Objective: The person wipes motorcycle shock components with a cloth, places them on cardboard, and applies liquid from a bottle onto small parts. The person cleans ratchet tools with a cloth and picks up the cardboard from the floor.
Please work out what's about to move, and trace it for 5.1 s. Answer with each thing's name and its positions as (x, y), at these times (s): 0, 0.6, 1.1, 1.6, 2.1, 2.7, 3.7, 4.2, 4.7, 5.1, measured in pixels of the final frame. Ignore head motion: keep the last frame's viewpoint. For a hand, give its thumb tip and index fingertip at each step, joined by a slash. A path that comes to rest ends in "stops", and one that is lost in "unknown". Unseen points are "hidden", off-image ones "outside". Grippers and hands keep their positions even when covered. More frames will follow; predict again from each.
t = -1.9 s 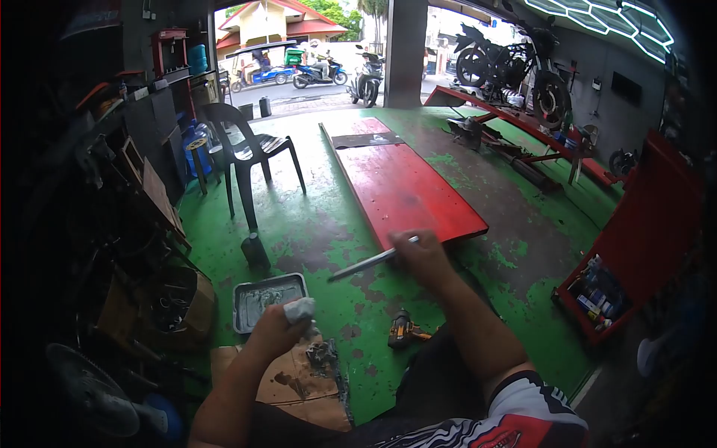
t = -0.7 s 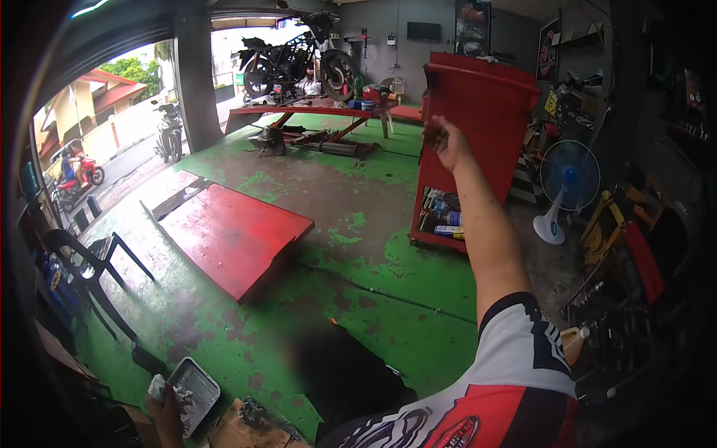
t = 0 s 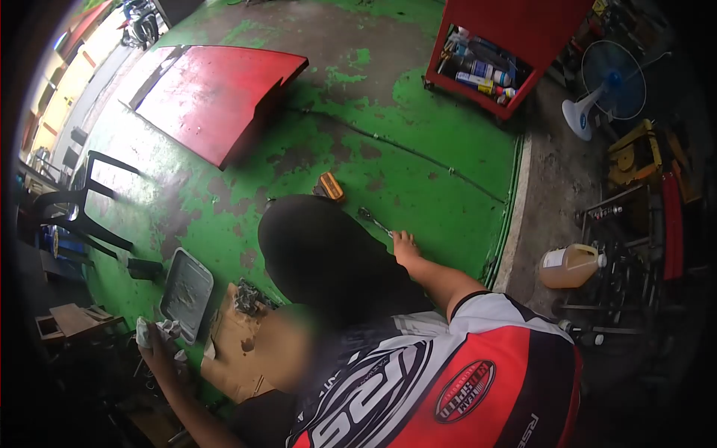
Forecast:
white wiping cloth: (150, 333) (163, 319) (101, 254) (113, 302) (136, 304) (118, 301) (121, 314) (132, 308) (172, 268) (187, 279)
chrome ratchet wrench: (381, 226) (362, 202) (91, 192) (134, 305) (148, 300) (134, 301) (117, 315) (122, 314) (152, 256) (151, 237)
left hand: (150, 324)/(155, 323) (155, 323)/(158, 309) (108, 286)/(100, 252) (102, 295)/(101, 294) (122, 291)/(132, 293) (102, 316)/(103, 287) (102, 308)/(106, 288) (108, 305)/(122, 299) (169, 254)/(168, 255) (186, 262)/(194, 260)
right hand: (391, 252)/(394, 236) (363, 214)/(367, 220) (114, 211)/(125, 199) (142, 314)/(148, 297) (162, 308)/(169, 289) (150, 303)/(165, 297) (130, 300)/(104, 285) (127, 279)/(118, 266) (121, 263)/(127, 252) (104, 209)/(122, 208)

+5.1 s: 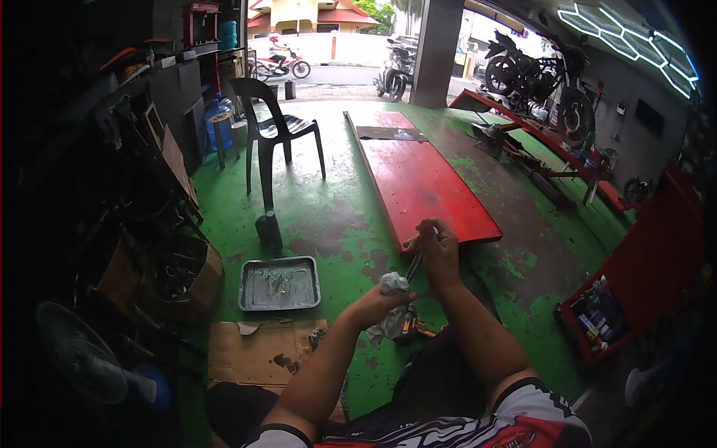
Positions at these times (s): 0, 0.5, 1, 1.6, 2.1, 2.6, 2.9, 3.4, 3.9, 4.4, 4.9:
white wiping cloth: (392, 302) (410, 306) (360, 267) (326, 258) (309, 255) (261, 246) (228, 313) (219, 341) (233, 308) (256, 268) (326, 277)
chrome ratchet wrench: (416, 262) (456, 255) (512, 377) hidden hidden hidden hidden hidden hidden hidden hidden
orange and black cordless impact driver: (412, 327) (412, 327) (412, 327) (412, 327) (412, 327) (412, 327) (421, 321) (428, 319) (507, 310) (560, 309) (560, 321)
left hand: (413, 296)/(408, 298) (431, 309)/(423, 311) (380, 272)/(375, 275) (343, 256)/(343, 261) (318, 270)/(326, 252) (277, 241)/(272, 238) (239, 309)/(232, 305) (230, 340)/(223, 337) (245, 312)/(241, 314) (265, 275)/(260, 269) (334, 285)/(326, 281)
right hand: (426, 219)/(418, 227) (458, 245)/(447, 241) (520, 365)/(517, 365) (683, 237)/(672, 235) (504, 357)/(501, 360) (470, 319)/(469, 318) (422, 338)/(429, 322) (419, 334)/(422, 317) (484, 323)/(502, 315) (557, 309)/(571, 319) (561, 316)/(569, 331)

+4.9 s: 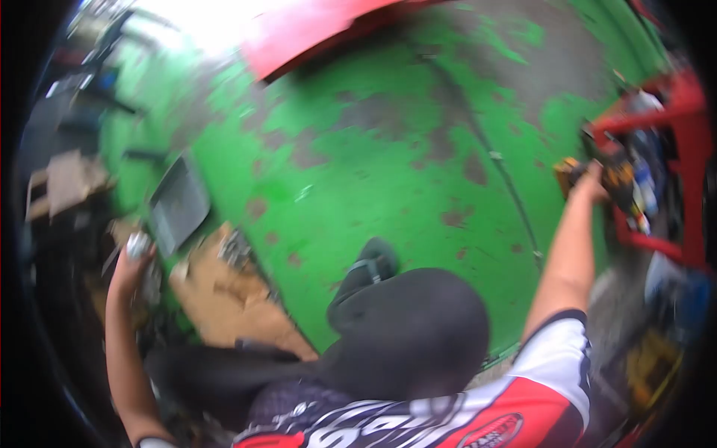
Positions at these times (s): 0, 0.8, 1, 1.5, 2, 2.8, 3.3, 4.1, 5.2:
white wiping cloth: (139, 249) (162, 394) (197, 399) (230, 389) hidden hidden (286, 376) (274, 369) (289, 429)
crumpled greasy gray rag: (235, 249) (235, 249) (235, 249) (240, 249) (215, 227) (182, 196) stops
stained flat cardboard sheet: (230, 302) (230, 302) (230, 302) (230, 302) (230, 302) (230, 302) (232, 331) (225, 312) (231, 317)
left hand: (152, 249)/(147, 246) (165, 393)/(161, 388) (203, 400)/(199, 395) (232, 386)/(231, 385) (248, 393)/(253, 393) (272, 366)/(277, 374) (278, 372)/(285, 376) (279, 358)/(282, 362) (277, 401)/(277, 409)
right hand: (595, 158)/(604, 186) (389, 176)/(407, 151) (292, 196)/(301, 168) (220, 297)/(212, 285) (232, 267)/(225, 258) (202, 236)/(185, 204) (242, 159)/(239, 119) (298, 172)/(302, 95) (247, 82)/(243, 59)

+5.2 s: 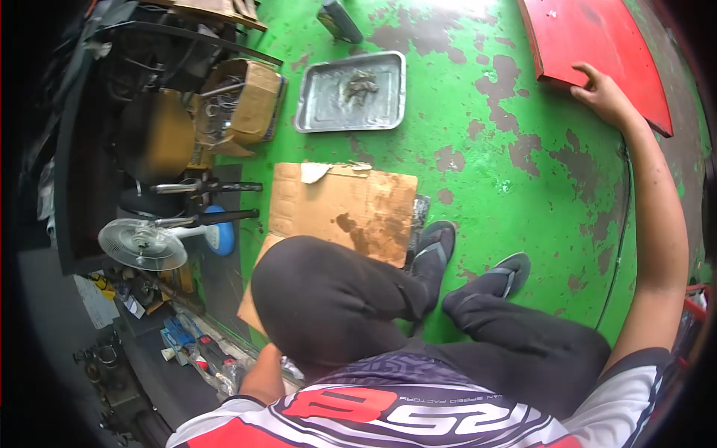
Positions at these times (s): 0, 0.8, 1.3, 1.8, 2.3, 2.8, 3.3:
white wiping cloth: (290, 367) (249, 361) (217, 352) (181, 339) (135, 305) hidden hidden
stained flat cardboard sheet: (330, 235) (296, 247) (295, 244) (237, 253) (186, 249) (49, 218) hidden
left hand: (302, 336)/(290, 340) (257, 343)/(248, 345) (231, 339)/(224, 342) (186, 326)/(185, 316) (133, 288)/(140, 273) unknown
right hand: (578, 90)/(577, 66) (602, 81)/(586, 58) (624, 368)/(630, 350) unknown

